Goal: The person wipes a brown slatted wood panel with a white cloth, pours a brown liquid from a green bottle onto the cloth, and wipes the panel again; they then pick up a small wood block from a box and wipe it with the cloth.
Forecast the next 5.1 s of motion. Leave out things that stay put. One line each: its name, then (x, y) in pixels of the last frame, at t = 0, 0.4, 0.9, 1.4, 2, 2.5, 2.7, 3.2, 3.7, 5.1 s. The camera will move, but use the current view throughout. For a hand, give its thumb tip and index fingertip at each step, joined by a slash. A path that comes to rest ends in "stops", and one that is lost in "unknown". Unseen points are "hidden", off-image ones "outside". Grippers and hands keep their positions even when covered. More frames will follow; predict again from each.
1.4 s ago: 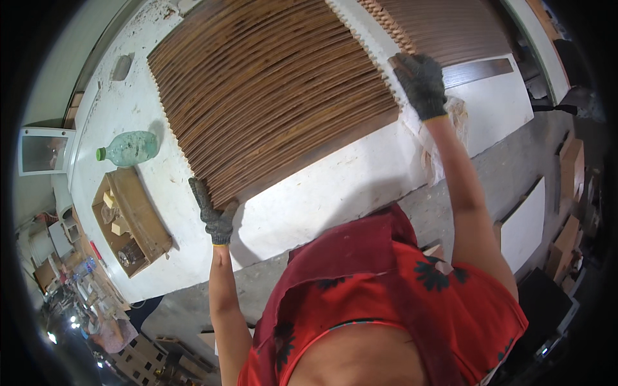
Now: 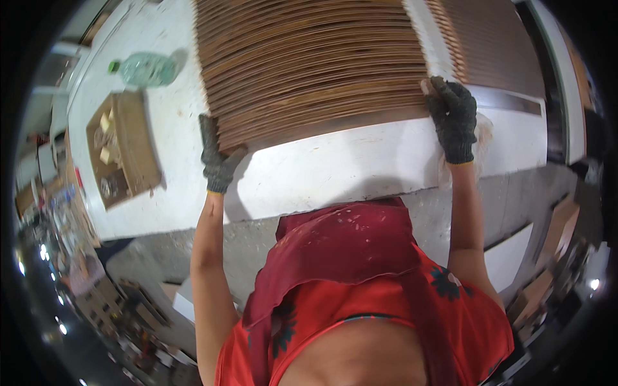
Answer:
small brown sanding block: (428, 88) (271, 123) (324, 98) (222, 142) (204, 73) (197, 31) (201, 11) (202, 13) outside outside
left hand: (245, 147)/(208, 119) (257, 147)/(209, 133) (259, 144)/(203, 135) (259, 143)/(205, 137) (259, 148)/(202, 130) (259, 150)/(202, 131) (259, 149)/(201, 129) (257, 153)/(206, 127) (213, 114)/(185, 91) (203, 36)/(198, 23)
right hand: (430, 94)/(433, 83) (279, 137)/(268, 126) (332, 105)/(325, 97) (233, 144)/(221, 137) (216, 64)/(211, 66) (203, 36)/(201, 23) (197, 19)/(204, 11) (202, 16)/(205, 12) outside outside

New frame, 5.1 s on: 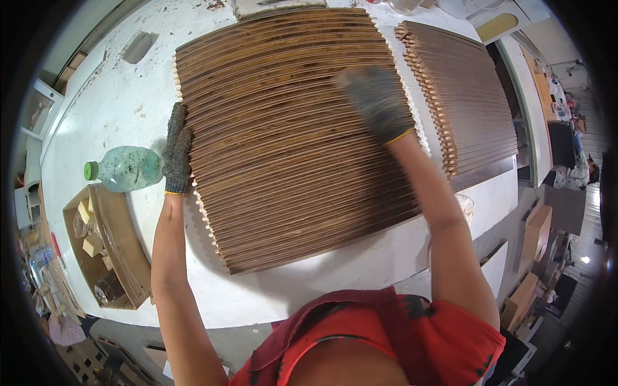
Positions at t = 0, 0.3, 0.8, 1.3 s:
small brown sanding block: (344, 80) (329, 107) (324, 119) (333, 48)
left hand: (190, 127)/(183, 106) (191, 127)/(184, 106) (176, 129)/(173, 111) (177, 125)/(170, 108)
right hand: (359, 93)/(348, 81) (343, 119)/(334, 110) (342, 134)/(331, 125) (331, 55)/(332, 53)

